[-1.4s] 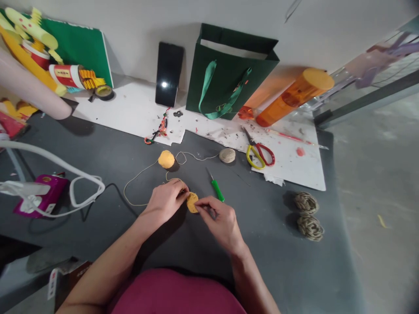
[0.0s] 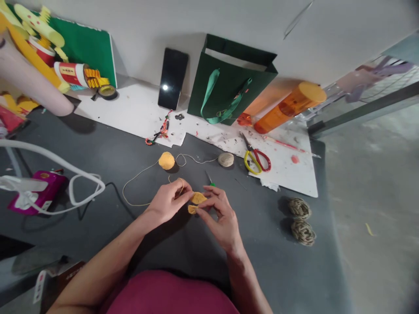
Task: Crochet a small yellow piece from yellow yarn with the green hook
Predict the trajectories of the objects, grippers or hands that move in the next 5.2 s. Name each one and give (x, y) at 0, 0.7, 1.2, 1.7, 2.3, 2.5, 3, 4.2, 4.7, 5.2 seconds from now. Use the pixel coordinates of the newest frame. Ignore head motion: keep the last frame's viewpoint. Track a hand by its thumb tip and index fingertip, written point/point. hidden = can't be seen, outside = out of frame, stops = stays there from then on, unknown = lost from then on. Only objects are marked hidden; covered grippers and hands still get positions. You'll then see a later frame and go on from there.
small yellow crocheted pieces: (196, 201) (264, 196) (286, 215) (281, 216) (293, 218) (288, 218) (292, 221) (206, 199) (204, 210) (204, 204)
yellow yarn strand: (124, 195) (132, 194) stops
left hand: (191, 191)/(189, 196) (204, 199)/(199, 201) (203, 200)/(199, 196) (204, 202)/(200, 199) (203, 201)/(200, 198) (203, 201)/(200, 199) (203, 202)/(197, 206) (204, 195)/(208, 200) (208, 204)/(207, 195) (205, 199)/(202, 201)
right hand: (199, 206)/(198, 209) (265, 198)/(271, 189) (310, 223)/(309, 219) (280, 220)/(280, 222) (307, 219)/(301, 219) (297, 219)/(291, 217) (300, 224)/(286, 216) (212, 195)/(202, 189) (204, 199)/(203, 205) (205, 201)/(204, 197)

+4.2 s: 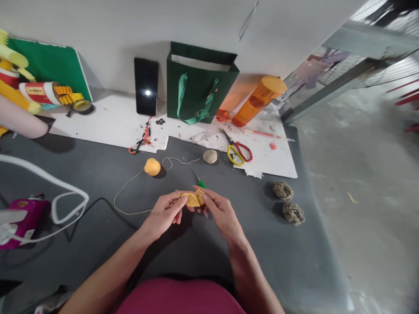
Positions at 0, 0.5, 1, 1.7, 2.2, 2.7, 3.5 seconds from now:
small yellow crocheted pieces: (193, 199) (193, 210) (192, 204) (209, 196) (273, 202) (277, 202) (278, 203)
yellow yarn strand: (116, 207) (116, 206) (116, 207) (116, 204) (124, 204) (124, 203) (121, 205)
left hand: (190, 196)/(196, 199) (196, 204)/(196, 194) (192, 200)/(191, 201) (191, 196)/(188, 196) (196, 199)/(193, 201) (197, 201)/(193, 204) (202, 206)/(202, 214)
right hand: (199, 193)/(191, 189) (191, 200)/(193, 206) (192, 201)/(193, 197) (215, 196)/(216, 199) (277, 207)/(273, 207) (276, 207)/(271, 206) (272, 205)/(266, 202)

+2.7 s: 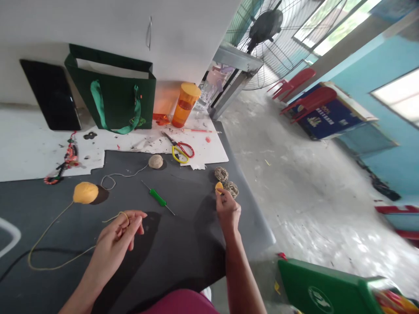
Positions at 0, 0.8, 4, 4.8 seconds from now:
yellow yarn strand: (30, 263) (25, 268) outside hidden
left hand: (142, 216)/(144, 219) (148, 219)/(154, 226) (155, 303)/(161, 309) unknown
right hand: (218, 192)/(216, 191) (212, 192)/(210, 190) outside (128, 259)/(132, 263)

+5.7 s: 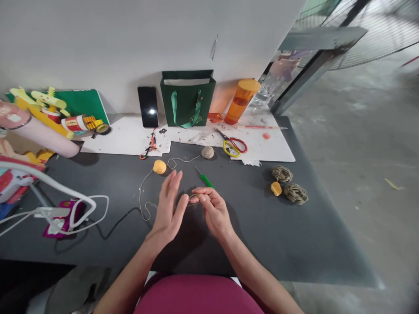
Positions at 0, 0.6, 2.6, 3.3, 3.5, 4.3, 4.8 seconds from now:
yellow yarn strand: (141, 212) (149, 204) (140, 204) (138, 203) (138, 202) stops
left hand: (183, 196)/(181, 175) (161, 187)/(170, 170) (195, 194)/(188, 173) (194, 198)/(196, 179) (195, 196)/(200, 185) (198, 195)/(199, 182) (199, 199)/(189, 173)
right hand: (201, 195)/(198, 193) (200, 193)/(199, 191) (200, 220)/(203, 205) (195, 185)/(196, 192) (196, 185)/(196, 191) (196, 185)/(197, 191) (203, 184)/(204, 181)

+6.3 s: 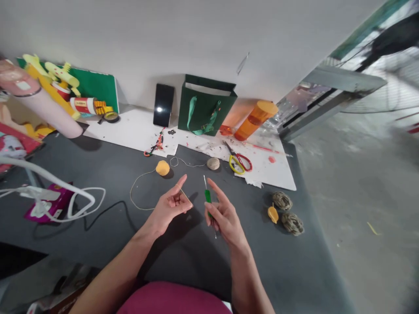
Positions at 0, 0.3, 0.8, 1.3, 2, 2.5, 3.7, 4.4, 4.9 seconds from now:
green crochet hook: (208, 198) (219, 206) (215, 201) (197, 205) (213, 205) (208, 209) (214, 204) stops
yellow yarn strand: (132, 201) (130, 201) (132, 201) (127, 212) (130, 204) (134, 201) stops
left hand: (195, 203)/(186, 176) (192, 202)/(184, 173) (194, 207)/(188, 177) (185, 194)/(177, 173) (194, 209)/(198, 187) (192, 199)/(184, 174) (190, 199)/(188, 182) (191, 198)/(184, 178) (191, 200)/(187, 180)
right hand: (205, 201)/(201, 188) (225, 213)/(211, 205) (215, 196)/(209, 203) (196, 202)/(192, 199) (211, 193)/(208, 209) (197, 205)/(197, 205) (205, 201)/(204, 198) (202, 204)/(197, 201) (201, 202)/(198, 200)

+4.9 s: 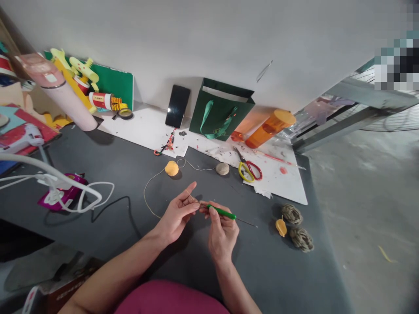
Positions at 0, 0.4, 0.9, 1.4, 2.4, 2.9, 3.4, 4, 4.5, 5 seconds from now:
green crochet hook: (223, 212) (231, 212) (222, 213) (222, 211) (221, 212) (218, 211) (224, 214) (218, 211) (211, 210) (215, 211)
left hand: (200, 203)/(196, 183) (200, 204)/(197, 185) (201, 204)/(195, 182) (199, 204)/(196, 184) (201, 203)/(190, 178) (201, 204)/(190, 178) (203, 207)/(193, 180) (200, 203)/(189, 179) (198, 202)/(188, 178) (200, 202)/(191, 180)
right hand: (210, 207)/(206, 204) (222, 207)/(218, 207) (209, 208)/(205, 205) (210, 206)/(208, 204) (207, 207)/(205, 207) (207, 206)/(207, 205) (209, 204)/(209, 212) (205, 205)/(208, 207) stops

